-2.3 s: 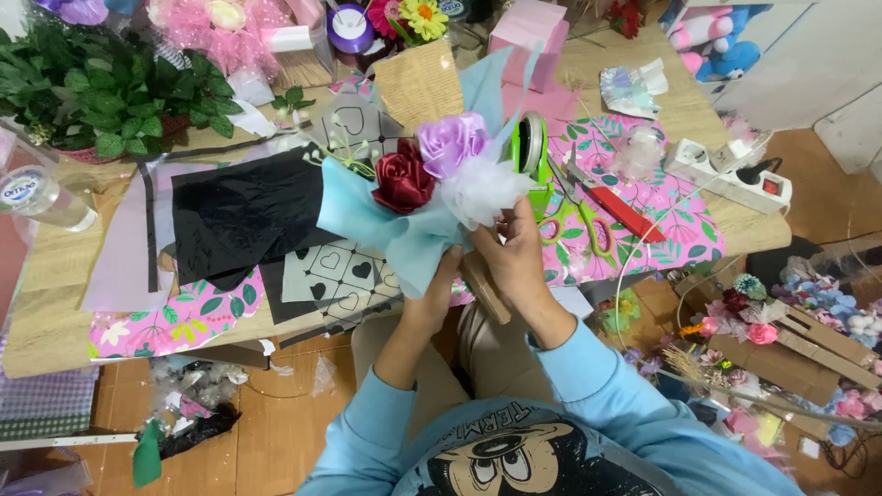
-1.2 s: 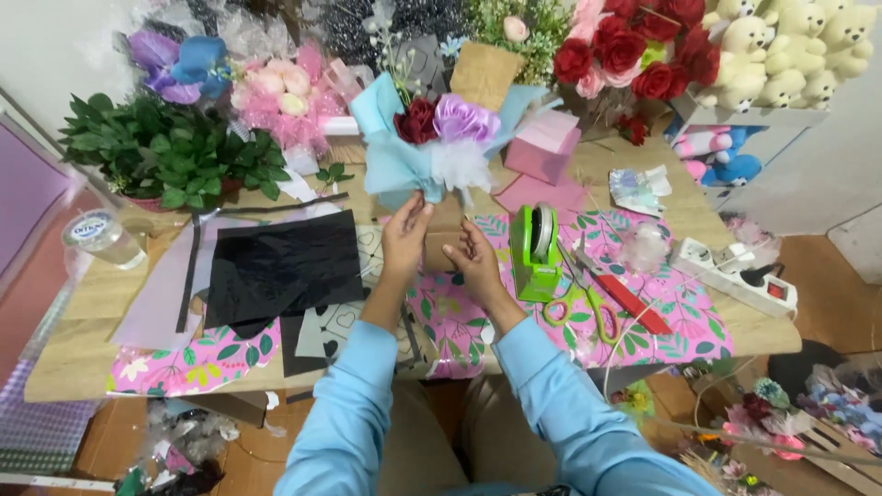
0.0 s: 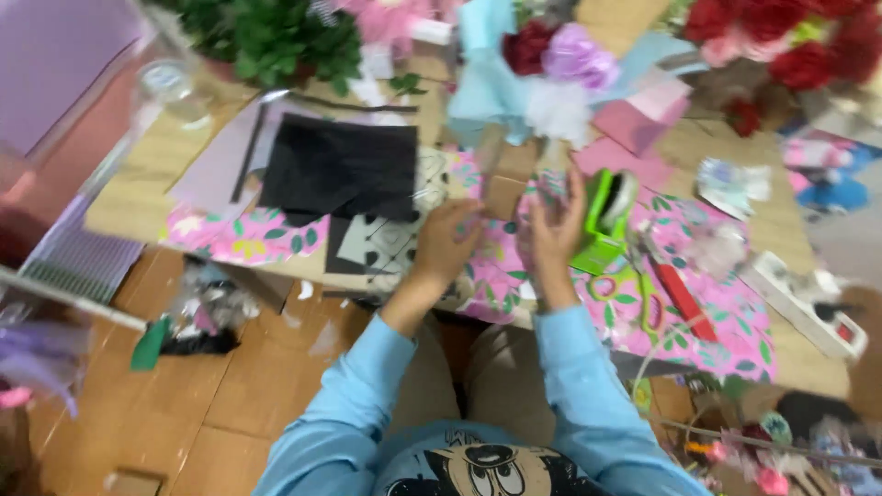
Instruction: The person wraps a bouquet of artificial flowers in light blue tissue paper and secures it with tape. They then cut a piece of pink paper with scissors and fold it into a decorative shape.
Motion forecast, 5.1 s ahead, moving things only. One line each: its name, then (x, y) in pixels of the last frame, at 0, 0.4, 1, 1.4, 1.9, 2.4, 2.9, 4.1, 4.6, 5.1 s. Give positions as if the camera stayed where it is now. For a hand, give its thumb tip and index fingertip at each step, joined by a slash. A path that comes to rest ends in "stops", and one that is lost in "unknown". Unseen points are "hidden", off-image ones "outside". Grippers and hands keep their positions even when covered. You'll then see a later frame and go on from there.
black wrapping sheet with clear border: (338, 165) (329, 158) (335, 187) (355, 172) (335, 104) (408, 195) (410, 191) (431, 146) (418, 178) (391, 183)
heart-patterned translucent sheet: (402, 225) (402, 225) (402, 225) (402, 225) (402, 225) (402, 225) (402, 225) (450, 197) (433, 223) (398, 265)
left hand: (485, 221)/(479, 205) (340, 194)/(355, 172) (323, 224)/(350, 224) (317, 212)/(340, 215) (279, 158)/(279, 157) (362, 204)/(378, 222) (364, 253)/(325, 216) (364, 222)/(355, 220) (371, 155)/(372, 161) (360, 136)/(355, 150)
right hand: (524, 204)/(567, 176) (527, 240)/(532, 224) (528, 239)/(530, 226) (526, 238)/(527, 226) (527, 237)/(527, 225) (509, 247)/(511, 233) (424, 267)/(415, 243) (490, 221)/(469, 214) (447, 244)/(448, 233) (450, 245)/(447, 230)

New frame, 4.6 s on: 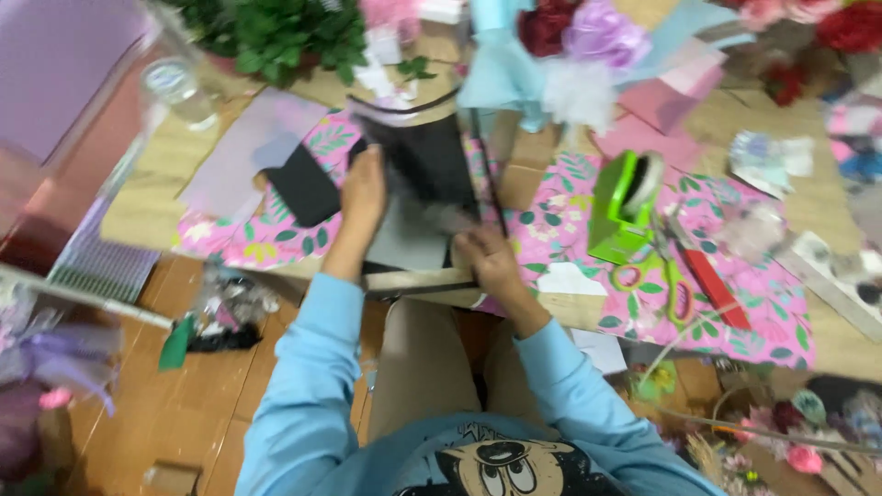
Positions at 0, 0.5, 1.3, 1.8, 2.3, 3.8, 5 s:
black wrapping sheet with clear border: (427, 168) (428, 170) (412, 184) stops
heart-patterned translucent sheet: (444, 218) (427, 259) (409, 272) stops
pink paper sheet with gold stripe: (650, 142) (650, 142) (651, 133) (747, 92) (580, 221) (534, 177) (554, 180)
green-handled scissors: (661, 265) (661, 265) (661, 265) (661, 265) (668, 251) (621, 361) (573, 306)
left hand: (378, 149)/(379, 155) (366, 131)/(362, 144) (410, 252)/(412, 235) (502, 248)/(529, 234) (536, 242)/(546, 227) (494, 212)/(503, 197) (510, 214)/(523, 199)
right hand: (460, 240)/(460, 229) (463, 244)/(459, 228) (673, 148)/(670, 144) (760, 156)/(742, 154) (668, 294)/(660, 281) (623, 410)/(595, 355) (585, 384)/(559, 332)

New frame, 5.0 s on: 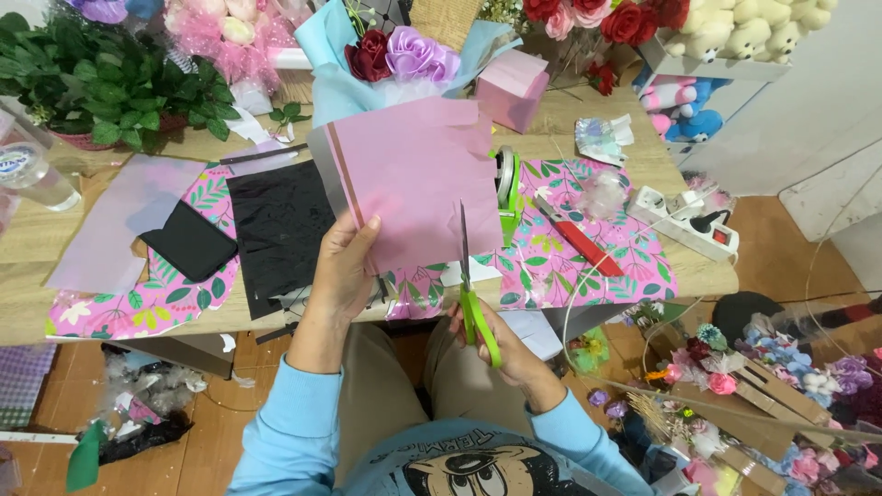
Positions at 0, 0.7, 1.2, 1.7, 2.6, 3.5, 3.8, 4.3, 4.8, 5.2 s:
pink paper sheet with gold stripe: (411, 182) (389, 200) (380, 248) (363, 243) (369, 257) (358, 239) (359, 238) (370, 266) (369, 268) (378, 276)
green-handled scissors: (469, 292) (497, 292) (481, 312) (480, 317) (448, 315) (452, 313) (454, 307) (444, 300) stops
left hand: (376, 217)/(383, 202) (340, 208)/(344, 196) (339, 217)/(351, 223) (320, 207)/(337, 212) (344, 221)/(362, 223) (323, 206)/(336, 195) (324, 213)/(335, 200) (343, 230)/(358, 225) (342, 225)/(359, 229) (355, 234)/(370, 241)
right hand: (479, 353)/(457, 317) (515, 351)/(484, 321) (520, 369)/(477, 340) (513, 372)/(477, 340) (487, 350)/(446, 354) (493, 345)/(447, 357) (494, 341)/(449, 353) (477, 342)/(440, 340) (467, 344)/(431, 343) (456, 344)/(433, 335)

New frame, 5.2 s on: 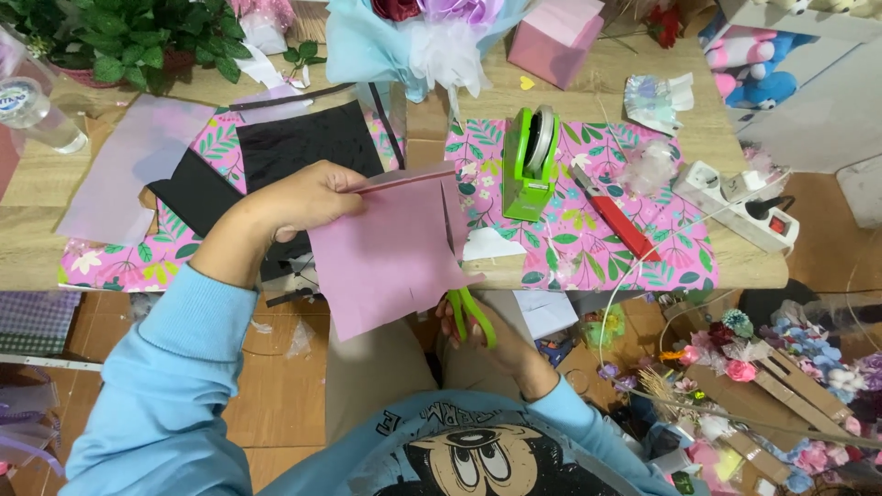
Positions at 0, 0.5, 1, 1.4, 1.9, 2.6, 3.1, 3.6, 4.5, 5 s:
pink paper sheet with gold stripe: (390, 251) (391, 249) (391, 232) (410, 213) (408, 228) (415, 217) (416, 247) (425, 241) (435, 255) (440, 259)
green-handled scissors: (456, 280) (458, 282) (464, 282) (471, 281) (473, 282) (482, 285) (486, 283) (493, 281) (500, 276) (500, 275)
left hand: (367, 204)/(383, 212) (368, 204)/(384, 210) (376, 204)/(393, 208) (393, 214)/(405, 203) (402, 218)/(414, 206) (405, 194)/(406, 206) (415, 205)/(416, 218) (426, 204)/(427, 219) (438, 216)/(436, 230) (449, 226)/(446, 239)
right hand: (469, 327)/(446, 313) (456, 332)/(451, 316) (471, 331)/(459, 316) (479, 335)/(467, 318) (477, 334)/(467, 319) (479, 336)/(473, 323) (492, 331)/(476, 320) (507, 331)/(482, 321) (507, 329)/(488, 321) (503, 327)/(489, 320)

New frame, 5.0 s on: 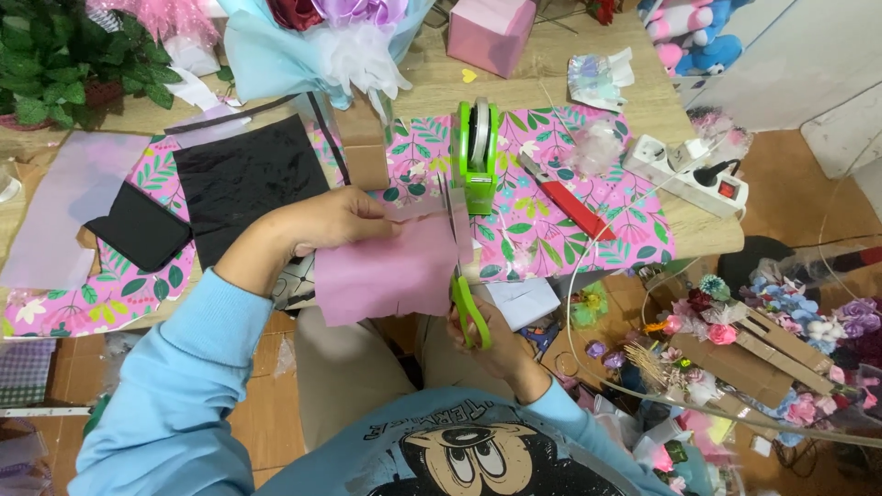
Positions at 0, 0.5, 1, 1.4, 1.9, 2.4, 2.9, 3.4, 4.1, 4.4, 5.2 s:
pink paper sheet with gold stripe: (389, 262) (372, 256) (359, 257) (361, 199) (319, 202) (321, 185) (332, 187) (339, 187) (354, 208) (366, 216) (383, 226)
green-handled scissors: (458, 270) (447, 256) (436, 257) (486, 228) (453, 288) (412, 285) (418, 271) (425, 271) (428, 262) (436, 257) (447, 253)
left hand: (393, 228)/(392, 241) (366, 216)/(366, 231) (357, 219)/(355, 233) (318, 178)/(322, 185) (295, 216)/(274, 204) (297, 206)/(273, 197) (310, 203)/(287, 195) (320, 204)/(296, 195) (346, 215)/(323, 201) (360, 221)/(339, 205) (380, 226)/(362, 209)
right hand: (465, 322)/(454, 316) (456, 300)/(446, 302) (451, 296)/(437, 299) (528, 259)/(477, 271) (476, 321)/(448, 320) (435, 348)/(411, 314) (430, 334)/(418, 308) (428, 328)/(429, 317) (432, 313)/(429, 306) (436, 308)/(429, 298) (435, 309)/(436, 297)

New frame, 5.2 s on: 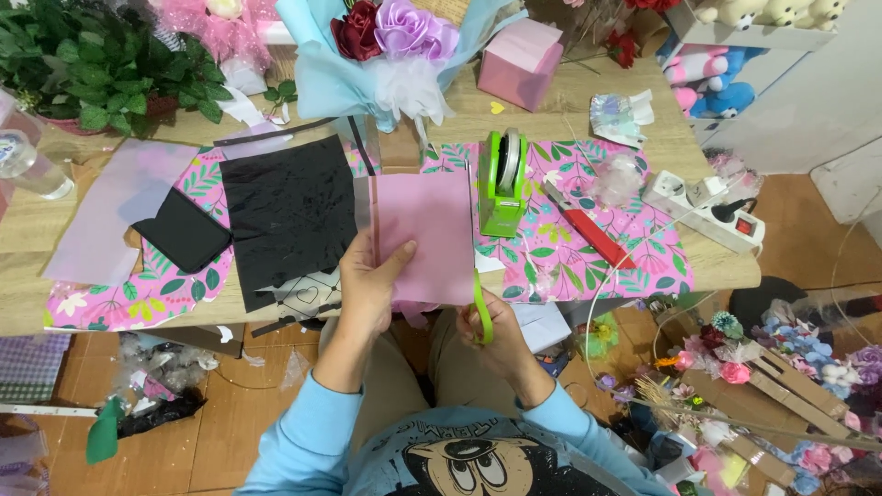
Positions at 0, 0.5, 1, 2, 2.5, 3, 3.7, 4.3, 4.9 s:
pink paper sheet with gold stripe: (419, 238) (425, 245) (428, 253) (456, 235) (468, 248) (451, 273) (482, 247) (469, 221) (465, 217)
green-handled scissors: (475, 269) (480, 269) (521, 250) (583, 211) stops
left hand: (417, 238)/(399, 221) (424, 247)/(406, 230) (426, 252)/(412, 236) (455, 223)/(441, 172) (478, 268)/(406, 189) (403, 198)/(413, 213) (488, 285)/(472, 239) (453, 249)/(457, 239) (434, 239)/(434, 229)
right hand: (459, 323)/(462, 311) (474, 305)/(462, 301) (498, 289)/(503, 287) (488, 243)/(492, 241) (473, 264)/(483, 236) (475, 274)/(475, 259) (473, 265)/(475, 246) (464, 244)/(470, 239) (473, 255)/(479, 254)

